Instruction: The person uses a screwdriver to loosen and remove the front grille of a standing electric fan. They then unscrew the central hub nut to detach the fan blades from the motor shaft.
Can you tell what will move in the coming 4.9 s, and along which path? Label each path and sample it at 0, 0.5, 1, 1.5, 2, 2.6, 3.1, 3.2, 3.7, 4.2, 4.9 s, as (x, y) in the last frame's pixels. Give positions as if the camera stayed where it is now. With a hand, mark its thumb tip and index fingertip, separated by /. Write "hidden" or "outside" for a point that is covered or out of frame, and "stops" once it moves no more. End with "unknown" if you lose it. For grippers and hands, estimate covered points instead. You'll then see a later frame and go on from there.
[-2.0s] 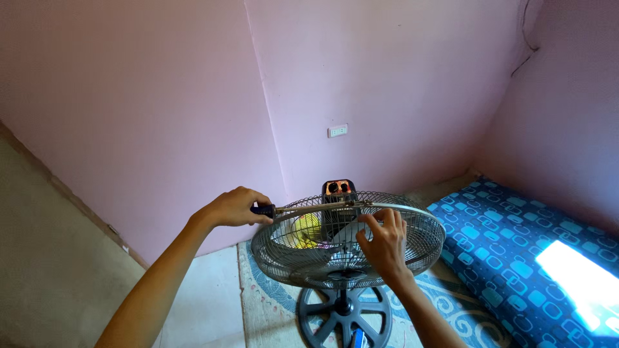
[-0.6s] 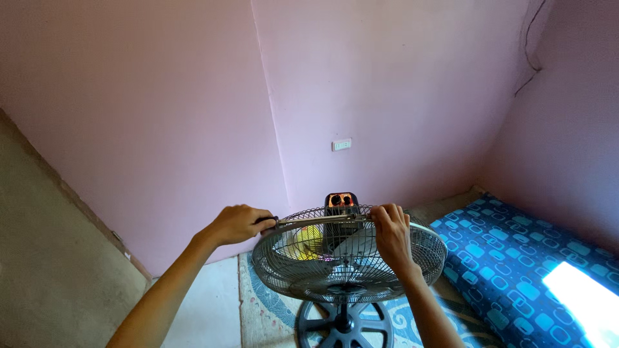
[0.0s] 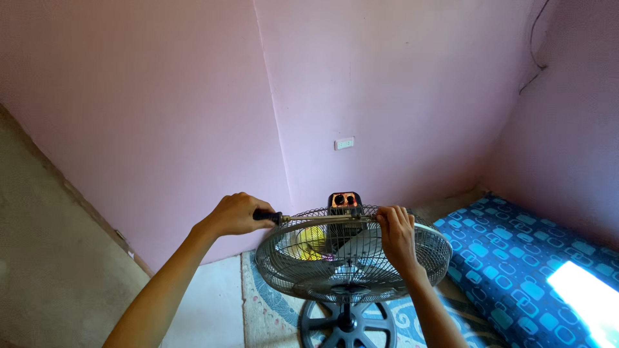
dark-handled screwdriver: (287, 218) (277, 224) (278, 216) (277, 214) (276, 213) (279, 215) (278, 213) (277, 213) (280, 218) stops
left hand: (272, 229)/(269, 218) (276, 221)/(271, 228) (251, 221)/(246, 207) (232, 214)/(237, 205) (224, 218)/(232, 204) (230, 222)/(236, 203) (227, 221)/(234, 203) (227, 219)/(235, 202) (230, 222)/(236, 210) (222, 220)/(238, 217) (229, 224)/(234, 214)
right hand: (380, 215)/(379, 214) (280, 225)/(275, 212) (277, 224)/(277, 206) (274, 219)/(277, 210) (270, 218)/(276, 208) (272, 217)/(277, 208) (273, 220)/(281, 208) (272, 219)/(281, 207) (276, 224)/(281, 211) stops

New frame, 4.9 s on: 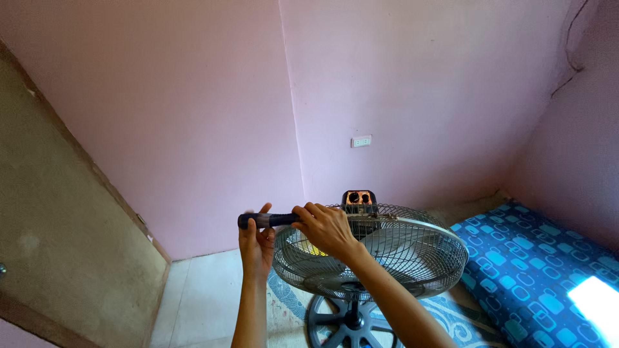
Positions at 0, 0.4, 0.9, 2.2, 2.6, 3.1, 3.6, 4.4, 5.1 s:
left hand: (248, 218)/(253, 208) (254, 217)/(253, 209) (241, 223)/(251, 205) (240, 214)/(250, 215) (235, 215)/(247, 217) stops
right hand: (293, 224)/(297, 211) (293, 225)/(296, 210) (294, 219)/(299, 211) (346, 262)/(355, 236) (361, 255)/(346, 231) (357, 257)/(350, 228) (349, 256)/(349, 233) (325, 223)/(309, 206) (325, 224)/(309, 213)

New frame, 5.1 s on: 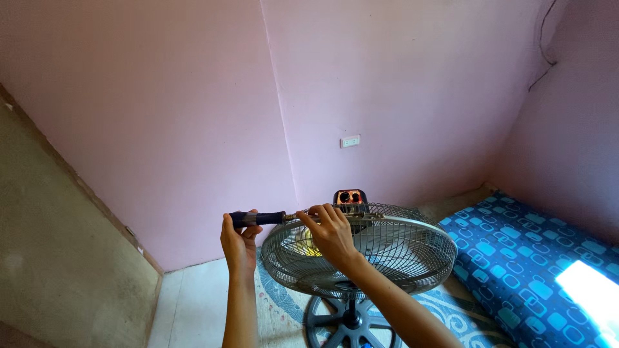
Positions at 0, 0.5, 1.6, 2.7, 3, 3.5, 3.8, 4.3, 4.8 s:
left hand: (224, 216)/(240, 214) (224, 218)/(239, 211) (229, 221)/(248, 215) (224, 219)/(237, 208) (233, 219)/(241, 209) (222, 222)/(237, 209) (232, 220)/(239, 210) (238, 226)/(239, 211) (233, 220)/(243, 211)
right hand: (314, 222)/(298, 212) (314, 226)/(300, 213) (284, 231)/(284, 207) (281, 222)/(285, 212) (282, 221)/(287, 213) (280, 219)/(287, 215) (278, 223)/(282, 211) (282, 221)/(295, 219) (283, 226)/(288, 212)

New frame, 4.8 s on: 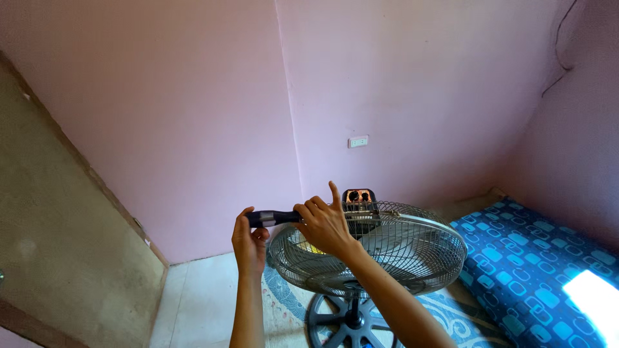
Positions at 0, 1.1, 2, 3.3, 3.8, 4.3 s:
dark-handled screwdriver: (301, 217) (300, 218) (294, 225) (305, 245) (309, 263) (305, 329)
front wire fan grille: (365, 262) (365, 262) (365, 262) (360, 259) (361, 272) (356, 290)
left hand: (242, 217)/(252, 207) (243, 222)/(254, 209) (233, 223)/(251, 229) (324, 241)/(310, 218) (330, 259)/(315, 235) (328, 270)/(321, 256)
right hand: (292, 224)/(297, 211) (292, 220)/(299, 212) (348, 254)/(368, 233) (356, 252)/(360, 217) (359, 271)/(363, 233) (366, 284)/(370, 257)

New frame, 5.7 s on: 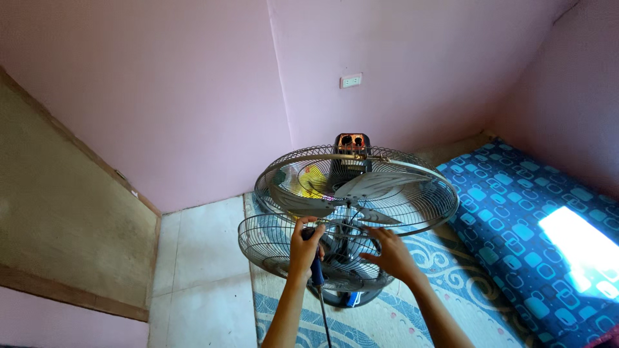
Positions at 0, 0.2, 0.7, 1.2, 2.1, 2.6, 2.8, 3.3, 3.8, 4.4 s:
dark-handled screwdriver: (319, 287) (318, 289) (313, 292) (316, 300) (315, 326) (328, 296) (358, 316) (373, 273) (378, 249) (384, 246)
front wire fan grille: (321, 255) (327, 259) (332, 252) (327, 228) (339, 219) (330, 251) stops
grey fan blades: (349, 200) (349, 200) (349, 200) (349, 200) (349, 200) (349, 200) (349, 200) (349, 200) (360, 189) (353, 189)
left hand: (324, 226)/(317, 222) (323, 229)/(315, 224) (319, 236)/(312, 231) (316, 249)/(308, 243) (318, 282)/(310, 279) (337, 284)/(330, 283) (379, 300)/(370, 296) (402, 316)/(393, 293) (335, 206)/(325, 189) (295, 200)/(293, 195)
right hand: (360, 255)/(363, 225) (351, 272)/(356, 254) (346, 279)/(350, 262) (343, 278)/(343, 263) (349, 299)/(341, 294) (322, 294)/(318, 294) (338, 291)/(328, 288) (372, 267)/(365, 252) (375, 254)/(371, 234) (380, 249)/(377, 232)

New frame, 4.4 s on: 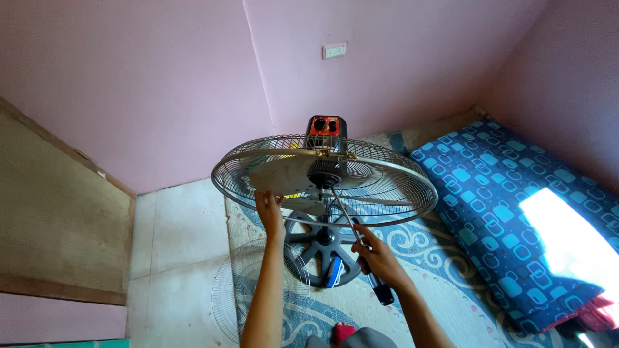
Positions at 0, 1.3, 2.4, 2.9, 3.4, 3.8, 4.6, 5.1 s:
dark-handled screwdriver: (361, 243) (358, 242) (354, 237) (353, 256) (347, 238) stops
left hand: (269, 190)/(268, 185) (298, 206)/(288, 204) (313, 195)/(304, 188) (346, 206)/(345, 189) (326, 196)/(305, 194) (326, 195)/(313, 193) (310, 189)/(311, 185) (310, 194)/(309, 191)
right hand: (356, 246)/(355, 226) (352, 238)/(352, 219) (350, 241)/(352, 224) (345, 239)/(345, 227) (341, 238)/(343, 222) (342, 240)/(343, 223) (346, 239)/(345, 223) (348, 239)/(348, 224)

